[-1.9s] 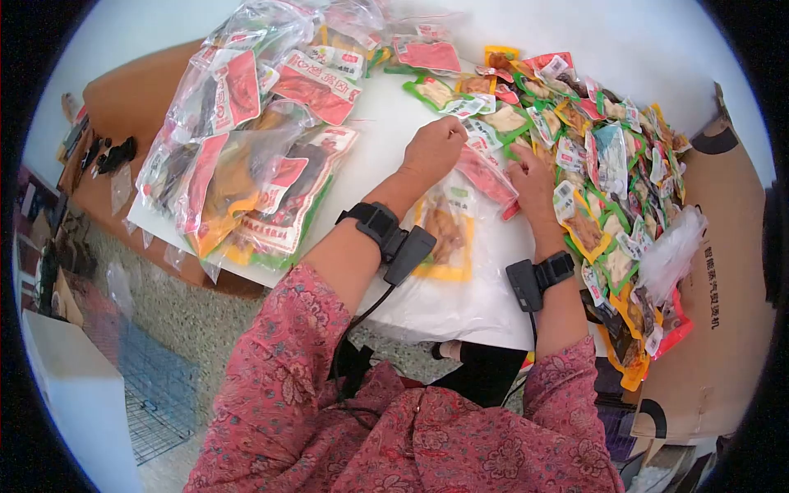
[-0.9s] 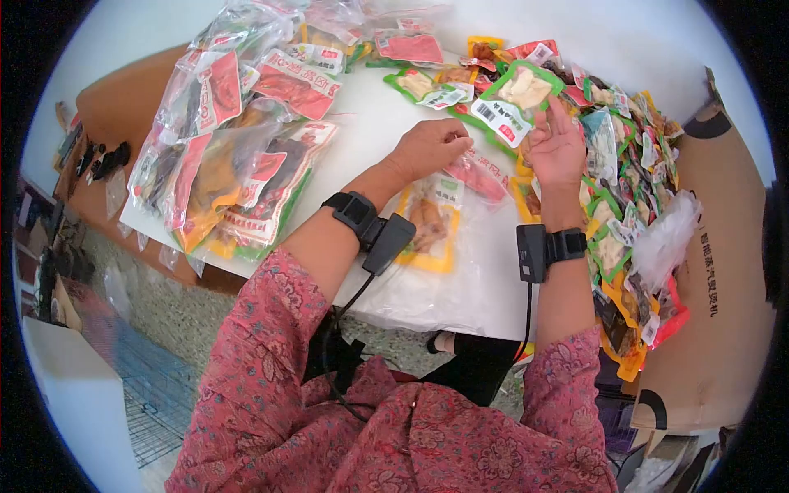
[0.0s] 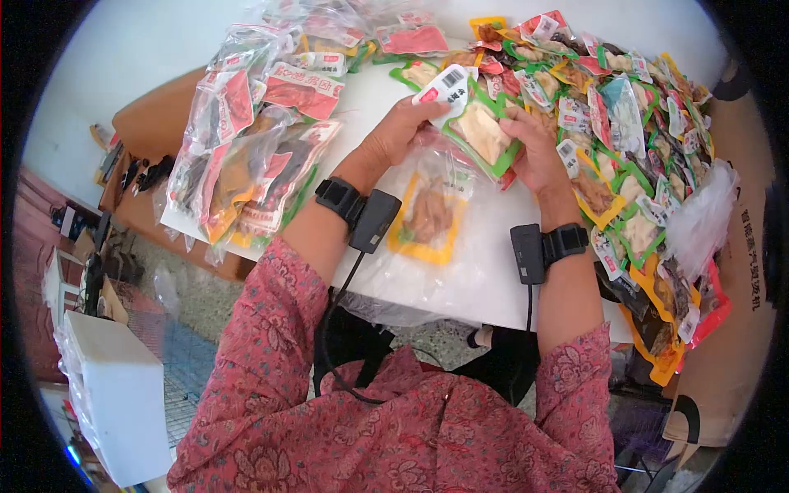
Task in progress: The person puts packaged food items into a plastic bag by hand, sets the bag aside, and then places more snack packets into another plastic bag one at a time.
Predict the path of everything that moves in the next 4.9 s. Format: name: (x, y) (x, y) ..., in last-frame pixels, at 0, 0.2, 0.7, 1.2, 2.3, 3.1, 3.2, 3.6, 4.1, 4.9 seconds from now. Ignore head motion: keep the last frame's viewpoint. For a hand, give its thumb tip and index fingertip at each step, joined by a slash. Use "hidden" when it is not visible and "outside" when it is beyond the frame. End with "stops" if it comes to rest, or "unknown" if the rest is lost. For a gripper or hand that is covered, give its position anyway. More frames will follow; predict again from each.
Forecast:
clear plastic bag with red label: (444, 192) (442, 192) (438, 201) stops
green snack packet with pale strips: (473, 121) (469, 108) (471, 134) (472, 137) (472, 139) (465, 146) (465, 146) (464, 148) (466, 149) (472, 135)
left hand: (448, 109)/(454, 110) (454, 109)/(461, 107) (458, 140)/(471, 130) (461, 144)/(476, 133) (457, 147)/(471, 132) (465, 131)/(471, 130) (464, 132)/(472, 129) (464, 133)/(473, 126) (458, 129)/(469, 123) (466, 150)/(479, 133)

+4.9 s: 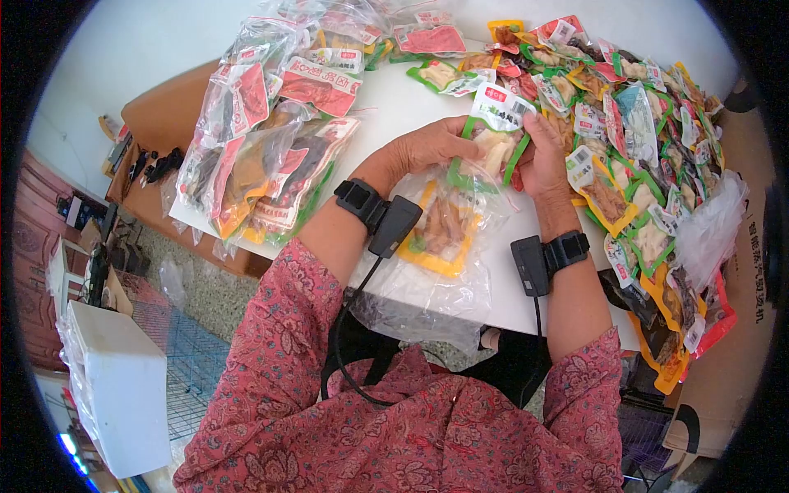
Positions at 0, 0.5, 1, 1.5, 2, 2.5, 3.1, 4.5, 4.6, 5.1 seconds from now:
clear plastic bag with red label: (454, 207) (458, 194) (459, 198) (458, 205) (459, 206) (458, 206) (458, 206) (458, 194) (457, 187) (459, 198)
green snack packet with pale strips: (492, 138) (470, 110) (509, 123) (492, 145) (492, 148) (494, 148) (494, 149) (515, 136) (527, 128) (476, 170)
left hand: (485, 153)/(498, 136) (473, 118)/(479, 103) (483, 109)/(489, 100) (484, 121)/(488, 117) (482, 115)/(489, 115) unknown
right hand: (532, 112)/(519, 109) (526, 113)/(516, 110) (519, 116)/(504, 112) (503, 123)/(494, 114) (527, 110)/(499, 110) (530, 109)/(503, 110) (530, 112)/(507, 111) (538, 119)/(534, 112) (553, 121)/(553, 112) (509, 133)/(499, 114)

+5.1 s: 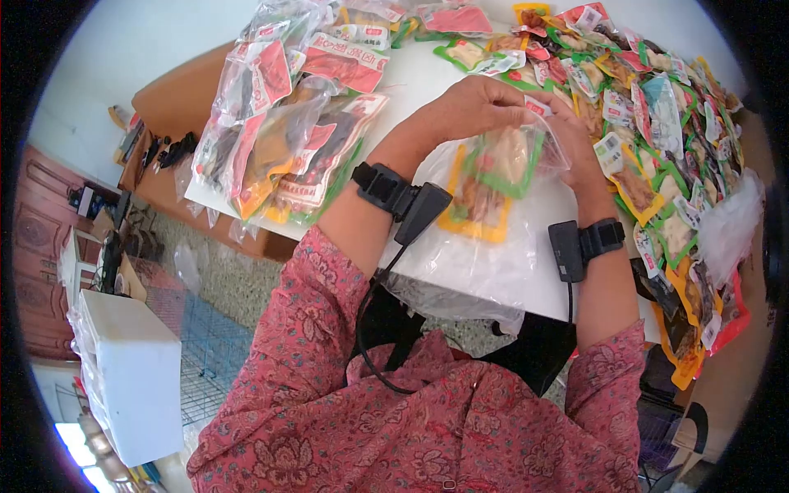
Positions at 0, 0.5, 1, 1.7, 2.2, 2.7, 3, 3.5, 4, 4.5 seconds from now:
green snack packet with pale strips: (512, 150) (477, 204) stops
green snack packet with pale chunks: (582, 76) (582, 76) (582, 76) (582, 76) (582, 76) (582, 76) (582, 76) (582, 77) (574, 87) (525, 118)
left hand: (529, 118)/(518, 123) (520, 107)/(507, 112) (520, 130)/(510, 130) (517, 104)/(514, 106) (514, 106)/(514, 109) (513, 111)/(513, 111) (511, 112)/(512, 111) (511, 111)/(508, 113) (498, 92)/(500, 85) (515, 97)/(518, 92)
right hand: (543, 115)/(533, 95) (557, 105)/(544, 108) (604, 105)/(601, 98) (561, 114)/(558, 111) (546, 121)/(543, 119) (542, 124)/(540, 122) (543, 124)/(540, 123) (580, 110)/(582, 94) (600, 67)/(590, 58) (557, 84)/(551, 76)

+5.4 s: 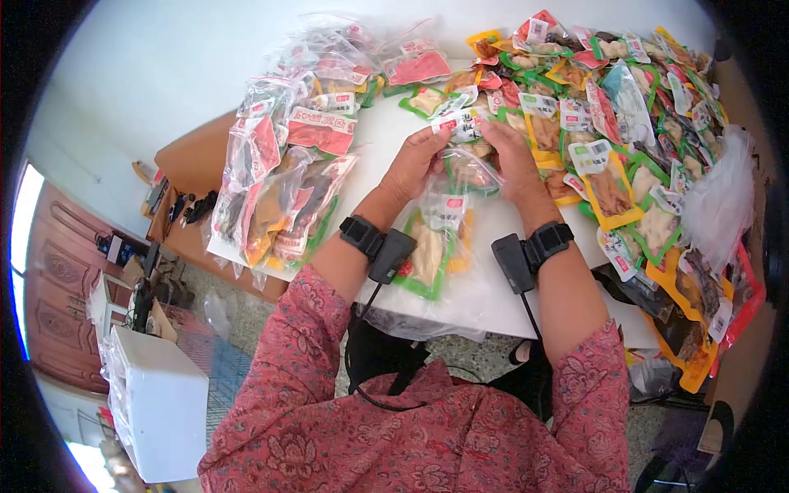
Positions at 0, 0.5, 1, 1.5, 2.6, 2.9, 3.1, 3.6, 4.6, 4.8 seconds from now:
clear plastic bag with red label: (449, 216) (447, 219) (446, 219) (446, 218) (448, 218) (445, 220) (445, 232) stops
green snack packet with pale chunks: (466, 150) (462, 153) (460, 155) (465, 152) (475, 144) (469, 142) (475, 153) (478, 163) (458, 161) (458, 161)
left hand: (447, 129)/(456, 139) (445, 125)/(451, 138) (445, 124)/(453, 134) (447, 126)/(457, 138) (469, 152)/(468, 144) (458, 156)/(467, 152) (465, 168)/(480, 165) (458, 140)/(466, 148) (438, 121)/(451, 139) (436, 120)/(451, 136)
right hand: (486, 122)/(473, 130) (481, 123)/(469, 127) (480, 126)/(467, 125) (485, 123)/(473, 118) (498, 115)/(485, 113) (494, 114)/(470, 113) (481, 123)/(461, 120) (484, 124)/(486, 125) (488, 122)/(479, 132) (490, 122)/(480, 131)

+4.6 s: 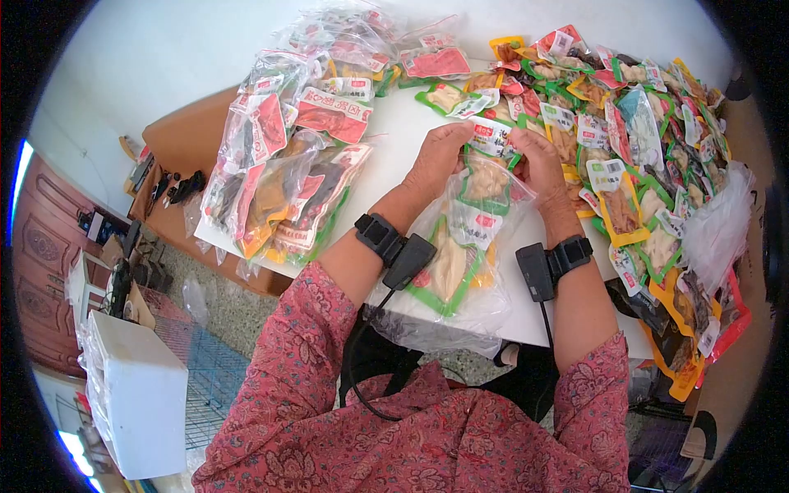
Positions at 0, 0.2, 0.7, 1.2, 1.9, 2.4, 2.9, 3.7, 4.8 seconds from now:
clear plastic bag with red label: (469, 232) (469, 232) (468, 232) (469, 230) (464, 219) (453, 235) (472, 194) (471, 216) (483, 208)
green snack packet with pale chunks: (487, 165) (487, 165) (487, 164) (486, 164) (511, 142) (444, 237) stops
left hand: (472, 121)/(482, 141) (471, 120)/(484, 138) (468, 120)/(485, 134) (470, 124)/(485, 135) (487, 168)/(469, 161) (511, 158)/(490, 157) (479, 90)/(482, 108) (476, 131)/(481, 137) (478, 145)/(481, 151)
right hand: (518, 129)/(507, 138) (519, 129)/(507, 136) (523, 126)/(508, 138) (515, 131)/(505, 141) (540, 129)/(534, 118) (475, 202)/(458, 192) (516, 130)/(504, 130) (480, 172)/(475, 170) (532, 81)/(521, 74)

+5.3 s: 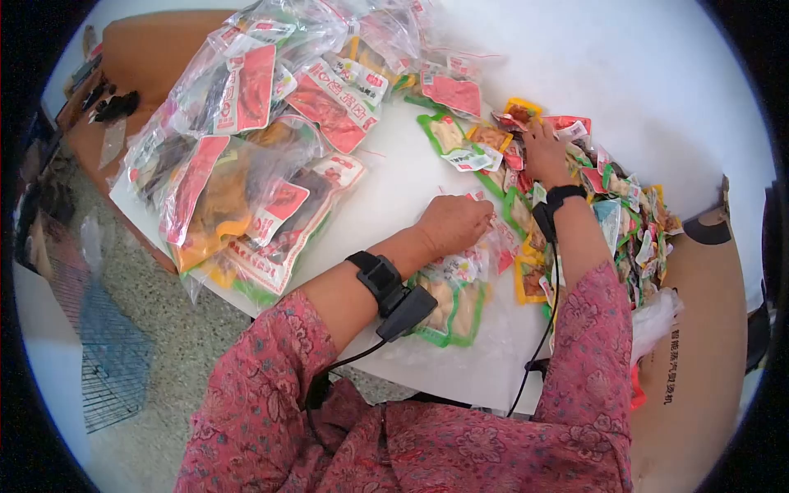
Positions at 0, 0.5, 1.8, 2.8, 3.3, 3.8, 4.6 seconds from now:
clear plastic bag with red label: (466, 274) (461, 277) (457, 293) (457, 298) (450, 296) stops
white-edged packet of dark meat: (520, 136) (577, 195) (504, 255) stops
left hand: (487, 221)/(481, 220) (490, 221)/(486, 220) (502, 215)/(506, 207) (515, 235)/(513, 230) (509, 238)/(510, 228) (508, 230)/(510, 223) (505, 227)/(505, 229)
right hand: (536, 157)/(531, 135) (589, 182)/(586, 170) (524, 228)/(517, 212) (530, 225)/(518, 210) (527, 222)/(516, 207) (533, 221)/(517, 207) (537, 215)/(519, 203)

